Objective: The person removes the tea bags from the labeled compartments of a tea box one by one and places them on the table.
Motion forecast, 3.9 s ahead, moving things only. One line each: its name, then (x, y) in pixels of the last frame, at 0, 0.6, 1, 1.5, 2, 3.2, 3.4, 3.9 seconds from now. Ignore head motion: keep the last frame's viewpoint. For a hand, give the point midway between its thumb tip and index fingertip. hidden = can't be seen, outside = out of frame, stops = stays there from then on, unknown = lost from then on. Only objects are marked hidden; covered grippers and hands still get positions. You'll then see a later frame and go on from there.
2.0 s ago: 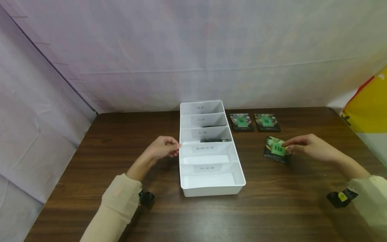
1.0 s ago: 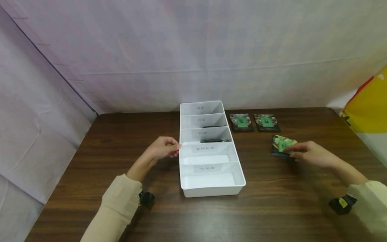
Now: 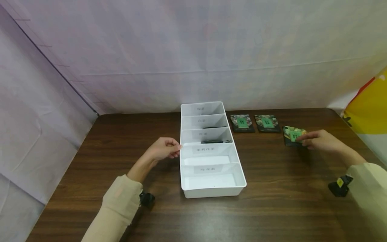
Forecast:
light green tea bag: (294, 136) (294, 132) (294, 129) (292, 125) (291, 124) (293, 128) (293, 128) hidden
right hand: (302, 141) (302, 136) (302, 133) (300, 128) (299, 127) (280, 117) (272, 116) (253, 121)

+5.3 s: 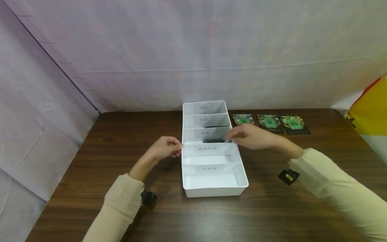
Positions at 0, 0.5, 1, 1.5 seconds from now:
white tea bag: (218, 141) (217, 141) (218, 135) (221, 129)
right hand: (233, 140) (233, 140) (235, 133) (239, 124)

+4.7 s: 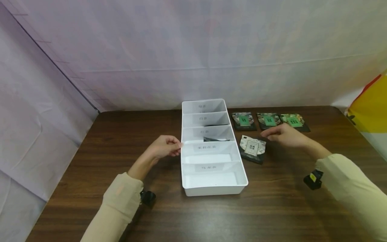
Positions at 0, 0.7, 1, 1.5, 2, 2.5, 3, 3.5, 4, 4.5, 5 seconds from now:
right hand: (268, 135) (262, 151) (263, 154) (264, 152) (264, 149) (266, 141) (258, 127) (241, 133) (235, 136) stops

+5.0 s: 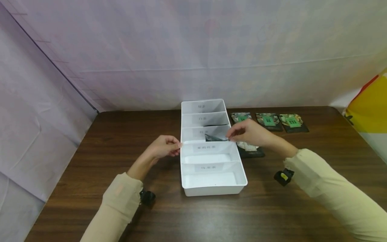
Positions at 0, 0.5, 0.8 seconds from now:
right hand: (234, 138) (235, 133) (236, 129)

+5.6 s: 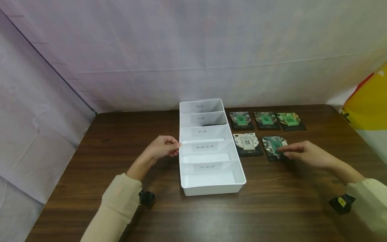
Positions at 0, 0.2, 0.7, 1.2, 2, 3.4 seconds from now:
right hand: (284, 150) (283, 148) (281, 145) (280, 144) (283, 135) (254, 118)

